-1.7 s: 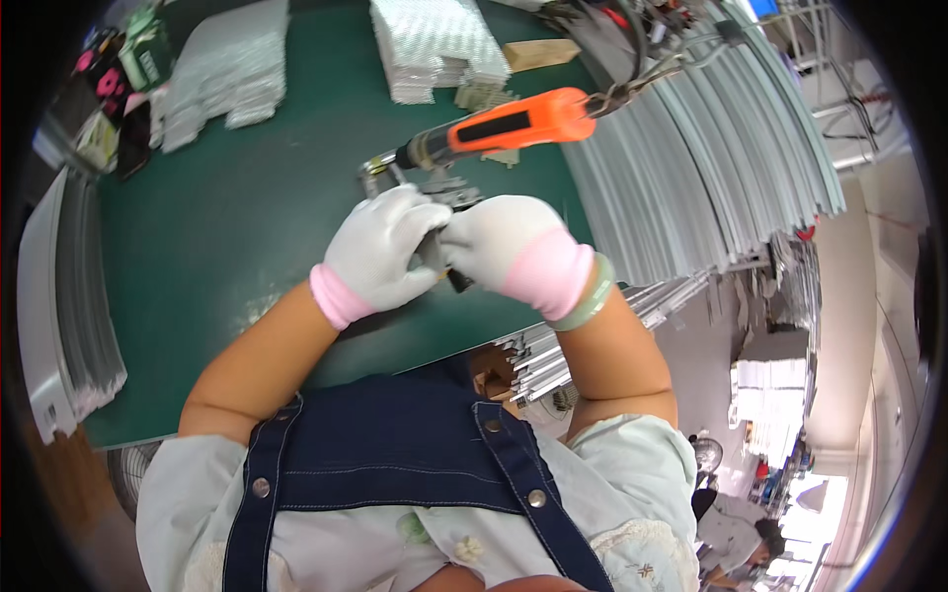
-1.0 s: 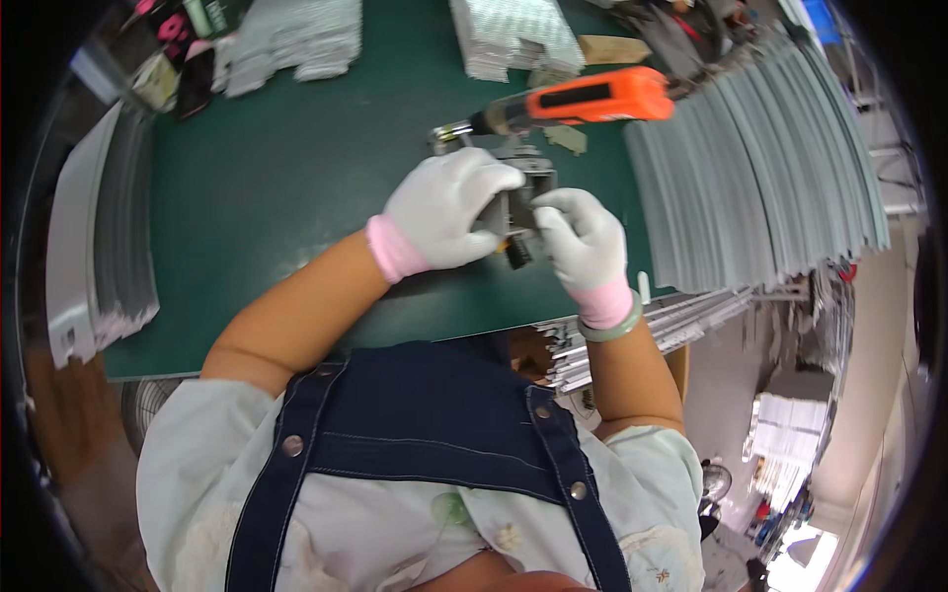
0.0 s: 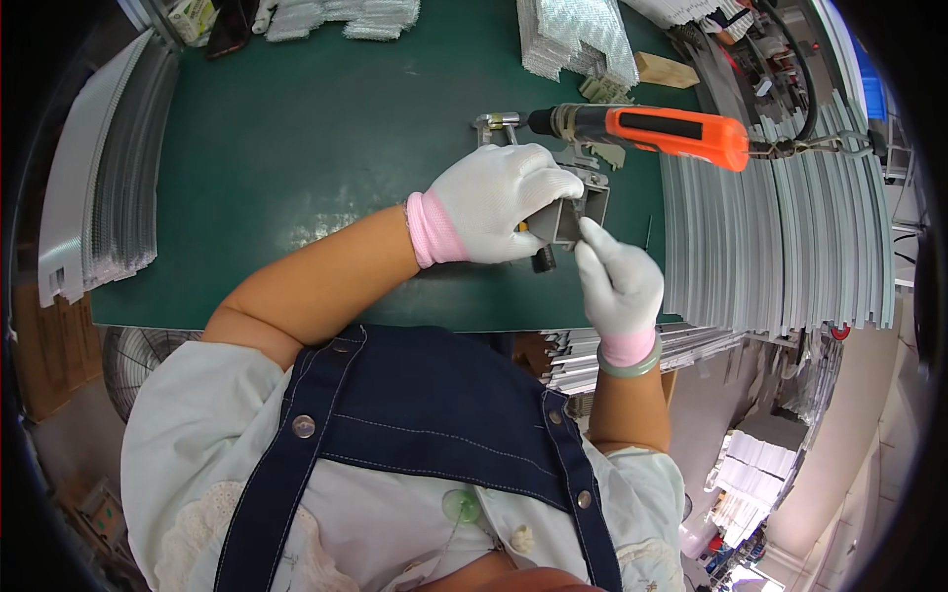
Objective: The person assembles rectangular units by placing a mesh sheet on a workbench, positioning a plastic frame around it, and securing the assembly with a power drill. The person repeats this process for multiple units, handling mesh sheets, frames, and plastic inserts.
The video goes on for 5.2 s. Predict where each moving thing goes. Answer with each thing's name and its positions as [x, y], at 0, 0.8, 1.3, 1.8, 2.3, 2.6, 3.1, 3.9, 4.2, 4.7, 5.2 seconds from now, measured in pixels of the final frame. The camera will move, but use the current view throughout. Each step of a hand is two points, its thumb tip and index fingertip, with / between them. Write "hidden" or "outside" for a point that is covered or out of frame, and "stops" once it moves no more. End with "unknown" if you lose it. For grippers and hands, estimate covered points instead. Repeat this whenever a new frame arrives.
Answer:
orange power screwdriver with gray screw feeder: [600, 130] [600, 126] [603, 103] [612, 157] [610, 143] [608, 141] [620, 160] [611, 144] [608, 85] [618, 164] [615, 152]
left hand: [531, 233]/[571, 190] [531, 231]/[571, 187] [553, 211]/[579, 158] [547, 251]/[580, 220] [539, 244]/[582, 206] [539, 244]/[579, 206] [552, 250]/[589, 223] [552, 241]/[583, 209] [564, 191]/[588, 134] [553, 258]/[591, 231] [550, 249]/[588, 221]
right hand: [580, 251]/[585, 223] [594, 246]/[592, 218] [599, 221]/[597, 199] [574, 249]/[576, 256] [596, 242]/[597, 225] [588, 277]/[599, 246] [594, 246]/[594, 241] [606, 269]/[603, 234] [640, 269]/[643, 229] [597, 252]/[593, 248] [607, 263]/[607, 255]

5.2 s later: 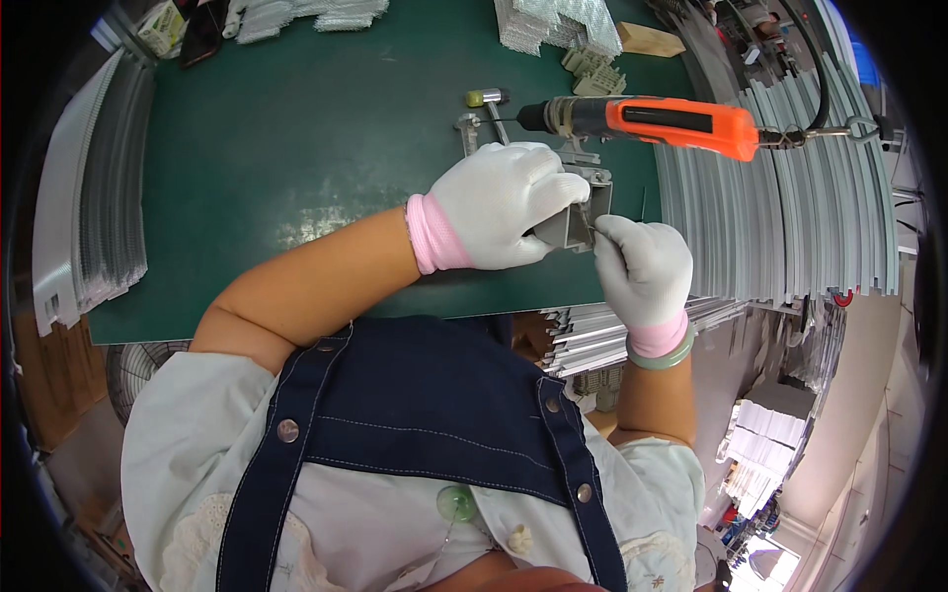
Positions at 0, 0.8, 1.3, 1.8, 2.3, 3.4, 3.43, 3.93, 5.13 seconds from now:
orange power screwdriver with gray screw feeder: [601, 121] [601, 120] [600, 116] [685, 312] [649, 367] [622, 327] [625, 326] [636, 342] [792, 329]
left hand: [541, 226]/[578, 194] [544, 228]/[574, 191] [545, 229]/[576, 186] [562, 417]/[629, 365] [548, 424]/[590, 393] [557, 400]/[580, 357] [556, 403]/[579, 360] [552, 419]/[580, 377] [337, 383]/[319, 282]
right hand: [602, 237]/[600, 228] [602, 254]/[595, 235] [606, 247]/[602, 224] [669, 270]/[673, 236] [622, 337]/[632, 325] [595, 307]/[599, 296] [599, 309]/[602, 296] [608, 323]/[611, 305] [865, 339]/[846, 282]

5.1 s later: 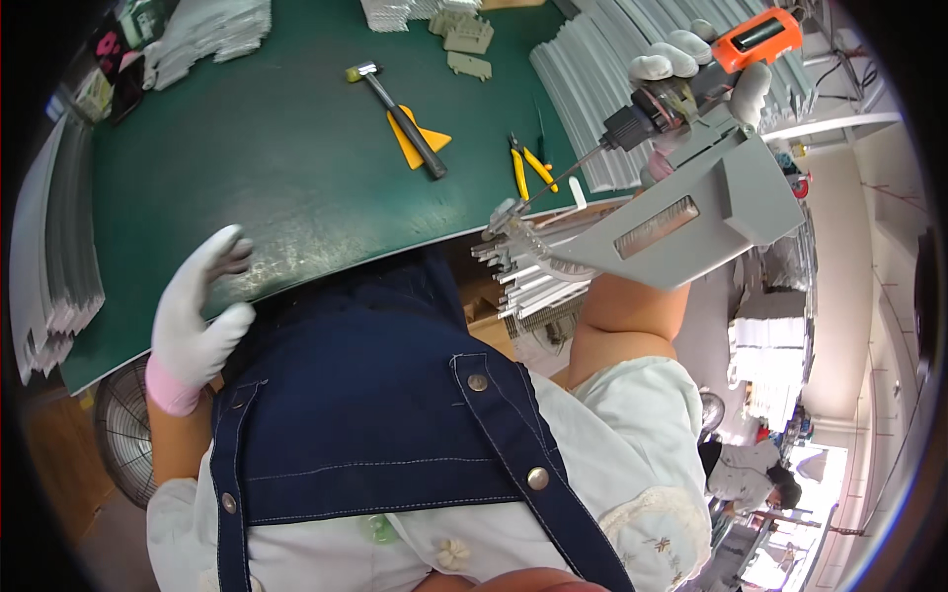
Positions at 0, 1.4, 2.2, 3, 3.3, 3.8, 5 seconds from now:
orange power screwdriver with gray screw feeder: [689, 111] outside stops
fine notched metal mesh sheet: [28, 252] hidden [265, 174] stops
coarse notched metal mesh sheet: [212, 22] [212, 22] [212, 22] outside outside [259, 174] [262, 153]
right hand: [773, 85]/[710, 38] [358, 182]/[352, 132] [309, 173]/[301, 154] outside outside [324, 207]/[351, 168] [320, 191]/[345, 153]

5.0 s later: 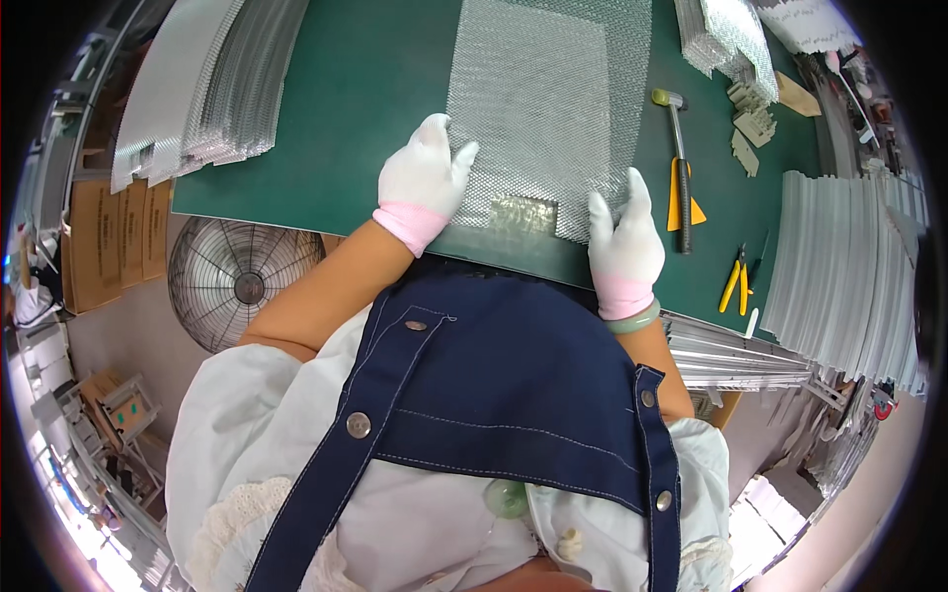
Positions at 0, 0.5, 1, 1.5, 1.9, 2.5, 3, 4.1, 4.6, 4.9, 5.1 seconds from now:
notched metal mesh sheet: [736, 33] [736, 33] [736, 33] [736, 33] [736, 33] [724, 3] outside [547, 110] [535, 108] stops
left hand: [475, 147]/[443, 120] [472, 147]/[434, 115] [476, 145]/[438, 116] [475, 148]/[439, 134] [469, 153]/[476, 113] [492, 182]/[483, 114] [505, 171]/[485, 119] [500, 144]/[448, 97] [489, 151]/[449, 114] [498, 165]/[452, 113] [492, 156]/[441, 97]
right hand: [590, 198]/[628, 177] [601, 190]/[636, 165] [603, 180]/[627, 159] [590, 178]/[613, 160] [561, 199]/[589, 142] [713, 12]/[727, 27] [808, 15]/[833, 40] [585, 198]/[623, 174] [580, 199]/[615, 174] [575, 207]/[614, 177] [583, 200]/[618, 174]

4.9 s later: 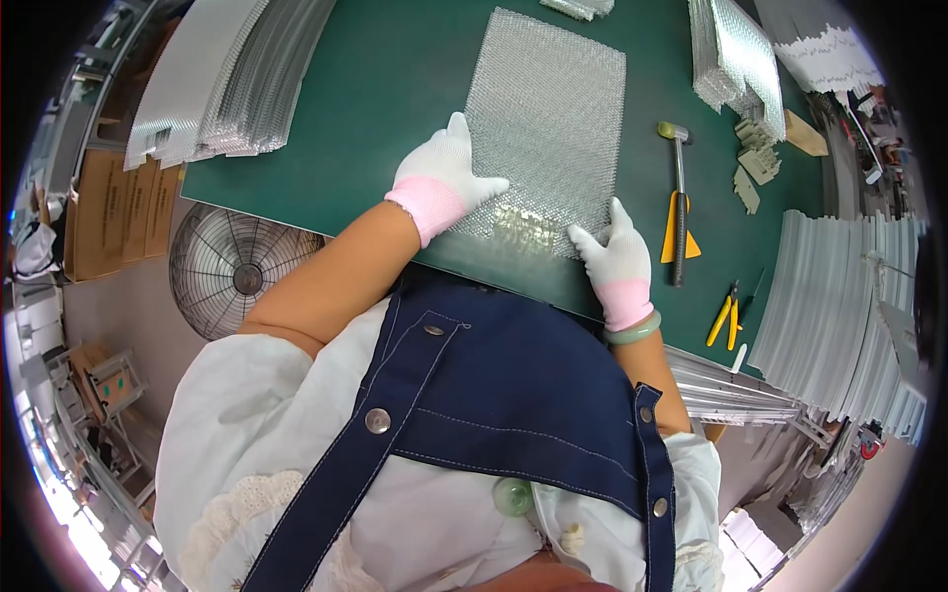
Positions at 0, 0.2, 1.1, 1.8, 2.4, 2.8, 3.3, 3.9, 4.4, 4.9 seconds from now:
notched metal mesh sheet: [542, 133] [542, 137] [556, 148] [525, 194] [522, 197] [521, 201] [525, 192] [542, 189] [538, 184] [535, 204]
gray-green plastic latch insert: [743, 185] [741, 183] [732, 173] [529, 352] [501, 304] [500, 298] [501, 307] [503, 300] [508, 297] [514, 309]
left hand: [499, 185]/[460, 130] [494, 176]/[450, 113] [481, 251]/[487, 208] [469, 312]/[459, 308] [468, 261]/[476, 260] [467, 271]/[482, 272] [478, 284]/[478, 290] [524, 244]/[547, 196] [523, 256]/[554, 207] [525, 270]/[555, 227]
right hand: [571, 231]/[612, 204] [579, 225]/[615, 201] [721, 174]/[744, 177] [543, 342]/[548, 328] [522, 300]/[512, 285] [519, 294]/[506, 282] [556, 294]/[531, 290] [502, 303]/[488, 311] [520, 287]/[494, 294] [519, 296]/[497, 301]

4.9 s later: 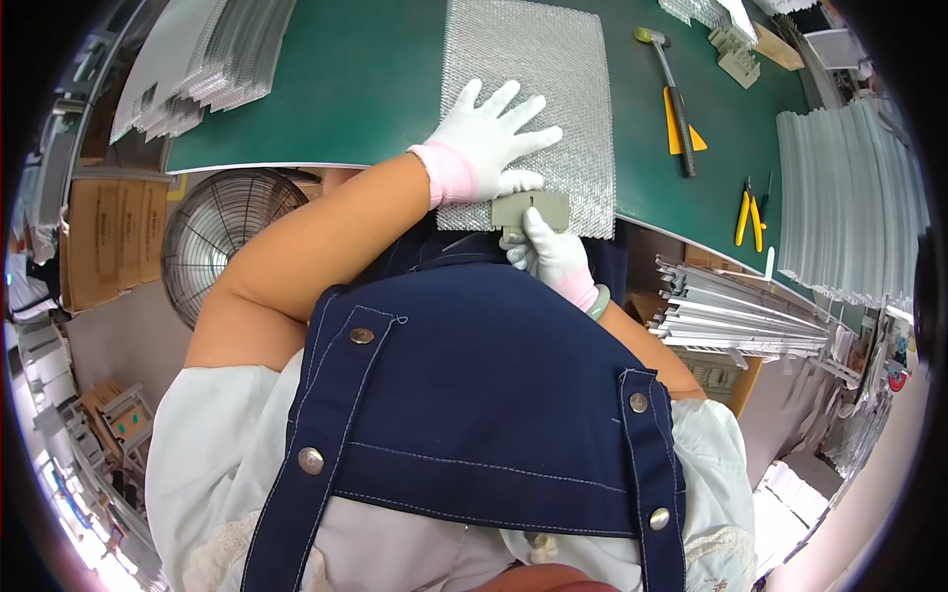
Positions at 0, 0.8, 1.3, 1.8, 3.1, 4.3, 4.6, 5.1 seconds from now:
notched metal mesh sheet: [530, 115] [544, 71] [539, 68] [539, 68] [542, 51] [508, 82] [495, 111] [495, 111]
gray-green plastic latch insert: [529, 210] [532, 173] [534, 149] [534, 149] [536, 137] [492, 178] [486, 220] [486, 220]
bendable silver frame strip: hidden [731, 311] [682, 298] [554, 342] [502, 231] [484, 255] [485, 258] [482, 275]
left hand: [533, 177]/[555, 129] [535, 210]/[590, 161] [587, 309]/[637, 253] [127, 78]/[164, 101] [497, 35]/[492, 6] [441, 162]/[446, 129] [427, 190]/[403, 195] [417, 202]/[414, 217]
right hand: [531, 207]/[508, 220] [681, 280]/[687, 306] [664, 298]/[646, 290] [801, 343]/[798, 300] [585, 58]/[611, 52] [576, 238]/[609, 206] [582, 237]/[582, 224] [580, 224]/[573, 225]

